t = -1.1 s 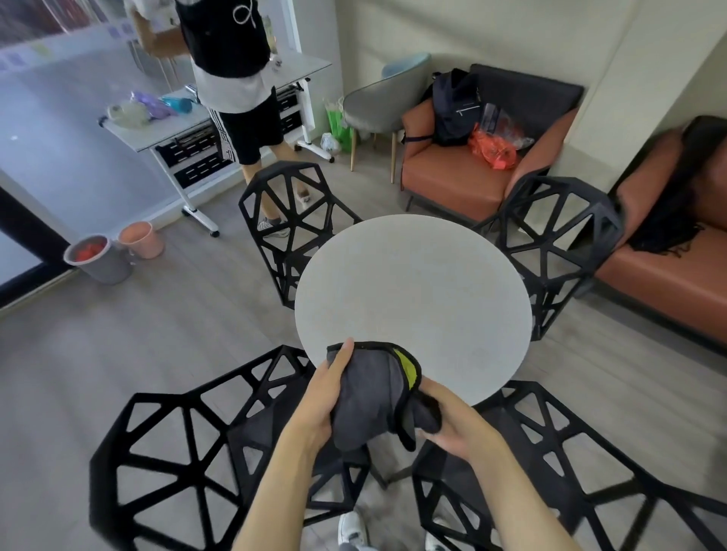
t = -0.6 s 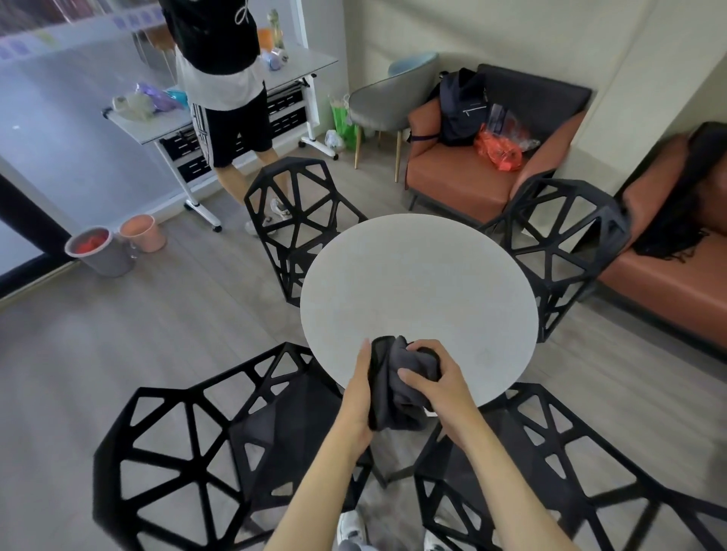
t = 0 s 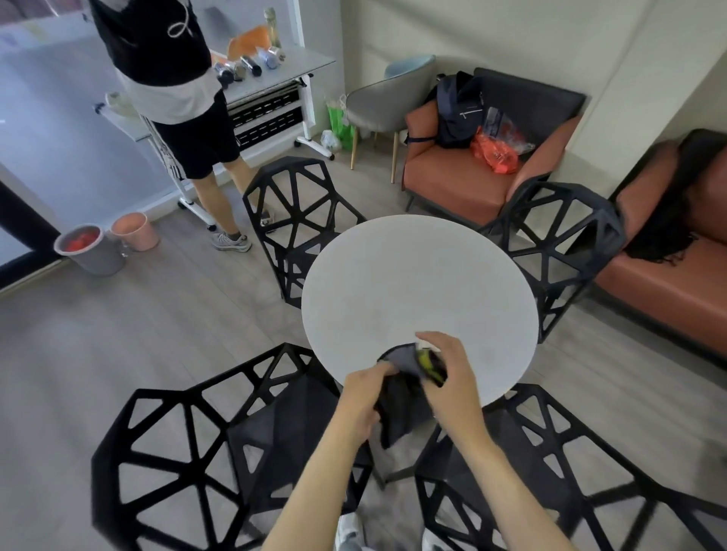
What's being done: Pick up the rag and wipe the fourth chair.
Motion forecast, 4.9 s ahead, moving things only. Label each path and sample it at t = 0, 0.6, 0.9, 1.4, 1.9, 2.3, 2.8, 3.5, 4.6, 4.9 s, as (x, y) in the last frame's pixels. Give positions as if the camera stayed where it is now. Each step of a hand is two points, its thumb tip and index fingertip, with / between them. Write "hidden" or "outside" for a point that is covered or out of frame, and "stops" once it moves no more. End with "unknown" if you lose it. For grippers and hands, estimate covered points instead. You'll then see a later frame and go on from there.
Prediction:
dark gray and yellow-green rag: (404, 392) (389, 377) (402, 375) (387, 364) (382, 350) (382, 337) (394, 333) (440, 383) (450, 354) (424, 377)
left hand: (393, 365)/(401, 364) (379, 354)/(402, 361) (384, 352)/(405, 360) (380, 337)/(404, 352) (322, 328)/(324, 325) (305, 312)/(317, 306) (314, 301)/(334, 299) (465, 377)/(460, 354) (426, 346)/(417, 312) (396, 372)/(408, 354)
right hand: (424, 377)/(415, 338) (383, 372)/(392, 368) (419, 350)/(422, 346) (395, 371)/(389, 354) (455, 345)/(463, 339) (478, 336)/(471, 332) (487, 331)/(482, 329) (453, 350)/(458, 336) (474, 361)/(476, 352) (441, 378)/(477, 347)

